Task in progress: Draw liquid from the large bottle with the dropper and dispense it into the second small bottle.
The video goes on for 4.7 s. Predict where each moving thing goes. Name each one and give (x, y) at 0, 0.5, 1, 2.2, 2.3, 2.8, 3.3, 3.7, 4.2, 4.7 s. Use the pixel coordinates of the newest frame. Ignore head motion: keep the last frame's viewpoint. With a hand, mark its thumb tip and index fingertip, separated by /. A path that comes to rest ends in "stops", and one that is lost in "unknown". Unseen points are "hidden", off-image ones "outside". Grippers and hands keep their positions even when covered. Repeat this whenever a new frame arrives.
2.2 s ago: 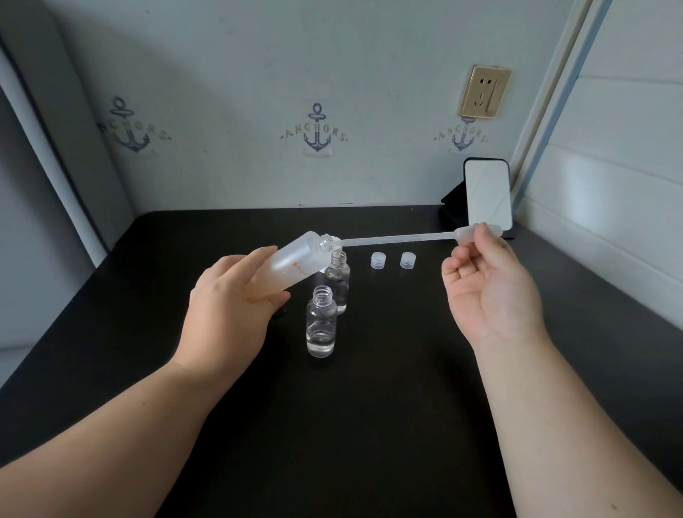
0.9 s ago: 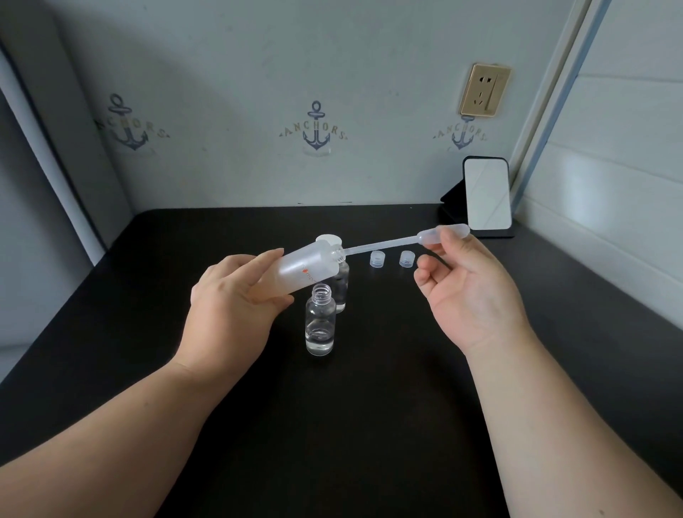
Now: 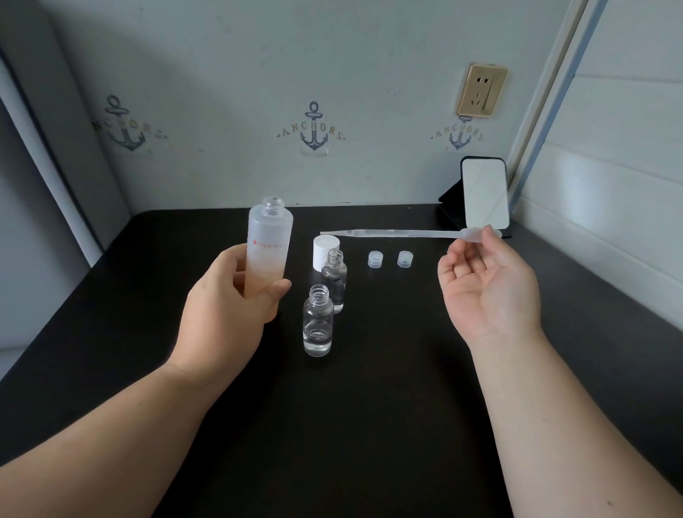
translucent plastic dropper: (412, 233) (408, 257) (409, 257) (416, 256) (416, 256) (417, 254) (416, 248) (416, 247) (406, 232) (402, 222)
left hand: (281, 278)/(256, 245) (275, 267)/(249, 240) (323, 320)/(316, 285) (322, 339)/(329, 290) (323, 339)/(330, 289) (324, 340)/(329, 291) (330, 345)/(322, 306) (261, 265)/(264, 269) (293, 287)/(267, 252) (294, 289)/(282, 250)

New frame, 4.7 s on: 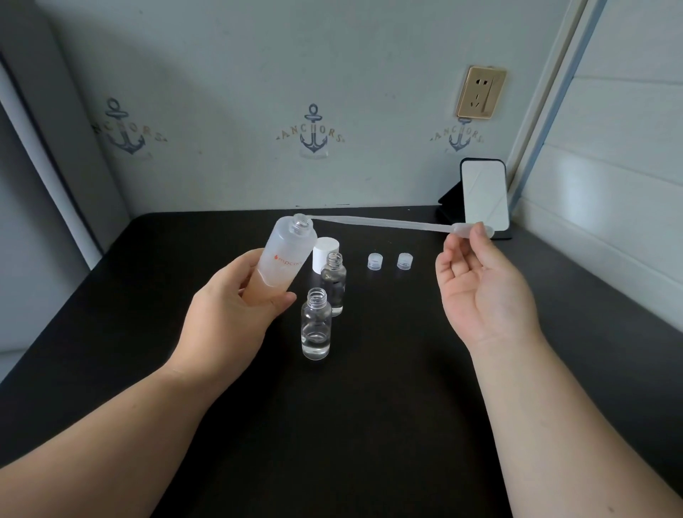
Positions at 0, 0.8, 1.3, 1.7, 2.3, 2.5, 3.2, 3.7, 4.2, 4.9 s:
large frosted orange-tinted bottle: (275, 267) (285, 276) (293, 283) (288, 280) (272, 266) (266, 262) (261, 266) stops
translucent plastic dropper: (401, 224) (402, 245) (356, 267) (381, 251) (410, 232) (415, 240) (409, 258) stops
left hand: (293, 292)/(281, 253) (279, 303)/(273, 255) (284, 307)/(282, 260) (280, 305)/(275, 257) (275, 288)/(263, 246) (282, 285)/(267, 259) (254, 263)/(235, 238) (333, 334)/(323, 296) (319, 340)/(326, 299) (319, 338)/(327, 294)
right hand: (469, 225)/(468, 229) (452, 233)/(465, 237) (402, 251)/(405, 253) (430, 236)/(427, 239) (475, 228)/(472, 230) (475, 228)/(479, 232) (466, 229)/(464, 235) (465, 228)/(464, 234) (466, 226)/(470, 235) (465, 227)/(476, 235)

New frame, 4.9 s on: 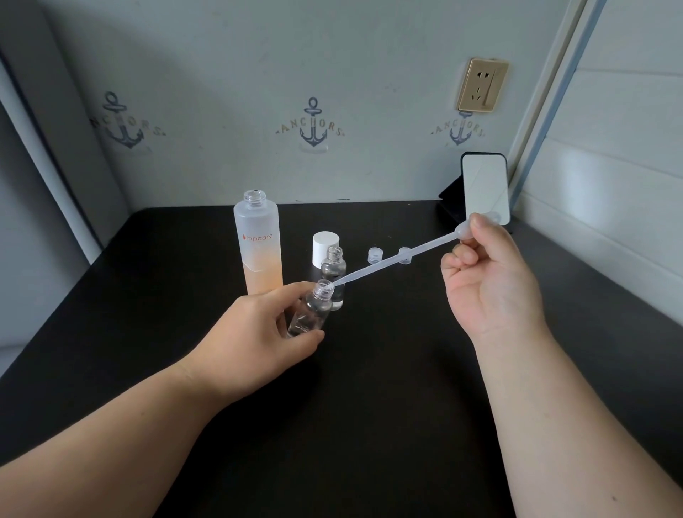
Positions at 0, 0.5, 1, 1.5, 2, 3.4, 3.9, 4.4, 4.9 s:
large frosted orange-tinted bottle: (260, 258) (260, 258) (260, 258) (262, 261) (273, 260) (287, 274) (275, 262) (264, 259) (261, 261)
translucent plastic dropper: (414, 251) (412, 250) (407, 243) (396, 221) (405, 223) (381, 245) (408, 228) (411, 237) (406, 252)
left hand: (319, 332)/(327, 288) (327, 337)/(322, 312) (239, 262)/(233, 248) (281, 276)/(268, 250) (280, 283)/(274, 241) (284, 297)/(277, 248) (278, 286)/(264, 240) (288, 277)/(261, 244) (266, 263)/(243, 235)
right hand: (466, 220)/(477, 227) (470, 220)/(469, 222) (468, 220)/(469, 225) (464, 218)/(457, 224) (471, 218)/(464, 221) (429, 229)/(426, 236) (467, 221)/(458, 228) (472, 222)/(478, 224) (465, 223)/(464, 227)

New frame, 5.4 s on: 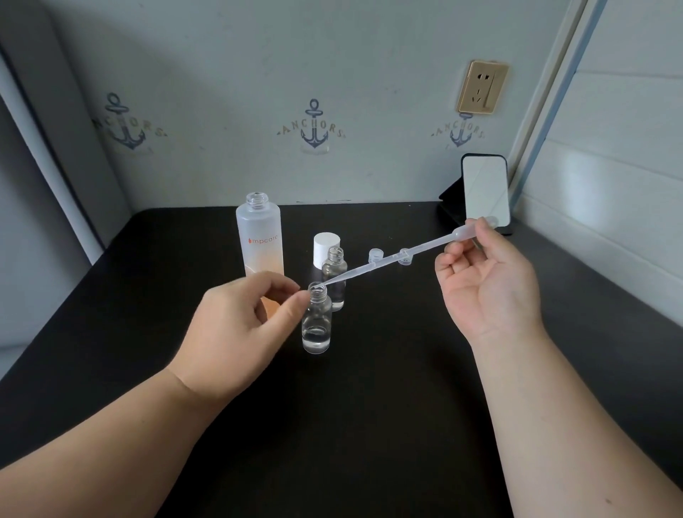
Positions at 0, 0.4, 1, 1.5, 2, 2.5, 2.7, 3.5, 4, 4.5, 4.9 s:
large frosted orange-tinted bottle: (263, 261) (263, 261) (263, 261) (263, 261) (263, 261) (263, 261) (263, 261) (275, 261) (279, 272) (296, 279) (293, 278)
translucent plastic dropper: (409, 253) (410, 253) (417, 253) (418, 251) (416, 250) (408, 242) (403, 241) (404, 225) (404, 238) (350, 267) (351, 260)
left hand: (303, 293)/(303, 294) (332, 343)/(320, 326) (328, 342)/(336, 308) (329, 342)/(338, 307) (331, 342)/(318, 328) (241, 256)/(243, 256) (277, 269)/(241, 233) (287, 283)/(281, 240) (277, 292)/(273, 246) (289, 302)/(287, 254) (291, 299)/(284, 250)
right hand: (466, 224)/(464, 227) (467, 223)/(465, 227) (469, 220)/(474, 226) (468, 222)/(480, 227) (473, 222)/(474, 223) (471, 221)/(470, 227) (466, 221)/(465, 228) (470, 218)/(464, 224) (460, 224)/(466, 230) (390, 258)/(399, 254) (394, 252)/(392, 249)

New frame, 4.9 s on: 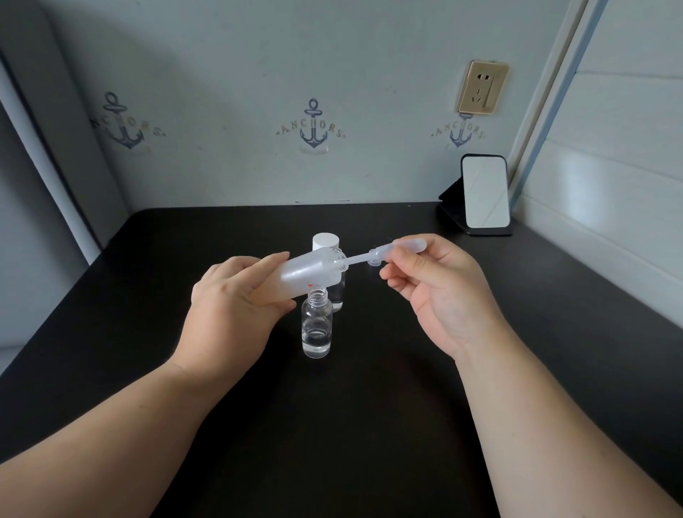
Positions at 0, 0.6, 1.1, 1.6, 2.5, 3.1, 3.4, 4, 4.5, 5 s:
large frosted orange-tinted bottle: (291, 279) (285, 271) (277, 265) (261, 260) stops
translucent plastic dropper: (350, 261) (388, 239) (409, 229) (415, 253) (411, 254) (413, 253) (414, 253) (413, 252) (410, 253) (410, 243)
left hand: (289, 300)/(283, 251) (282, 294)/(272, 246) (282, 286)/(274, 246) (285, 276)/(255, 247) (311, 298)/(305, 286) (324, 335)/(332, 296) (327, 335)/(333, 292) (327, 336)/(328, 291) (331, 341)/(324, 312) (250, 259)/(226, 240)
right hand: (393, 253)/(392, 250) (443, 228)/(437, 232) (469, 223)/(463, 226) (474, 225)/(475, 227) (468, 223)/(467, 227) (469, 221)/(472, 227) (468, 220)/(475, 226) (469, 219)/(477, 225) (464, 222)/(468, 224) (469, 222)/(471, 228)

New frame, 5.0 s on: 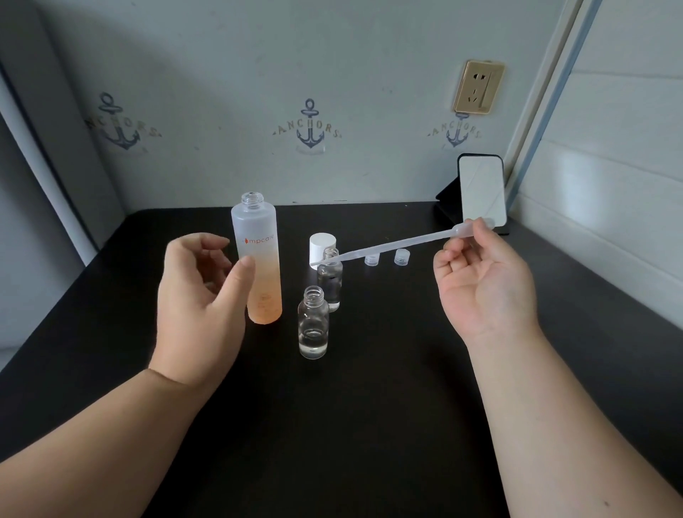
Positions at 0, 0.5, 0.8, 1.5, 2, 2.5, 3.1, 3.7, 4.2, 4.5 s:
large frosted orange-tinted bottle: (258, 262) (262, 261) (271, 262) (283, 275) (292, 282) (285, 276) (271, 264) (259, 262) stops
translucent plastic dropper: (407, 242) (395, 221) (397, 219) (383, 247) (344, 271) (362, 252) (408, 227) (404, 249) stops
left hand: (246, 259)/(222, 241) (282, 278)/(268, 262) (288, 283)/(279, 253) (282, 299)/(276, 252) (289, 303)/(283, 256) (286, 300)/(276, 253) (276, 284)/(265, 242) (285, 278)/(261, 252) (254, 274)/(256, 263) (316, 314)/(305, 300)
right hand: (465, 222)/(467, 227) (459, 219)/(460, 224) (463, 218)/(462, 222) (429, 234)/(438, 234) (380, 257)/(381, 259) (410, 241)/(406, 240) (469, 221)/(462, 225) (464, 222)/(463, 230) stops

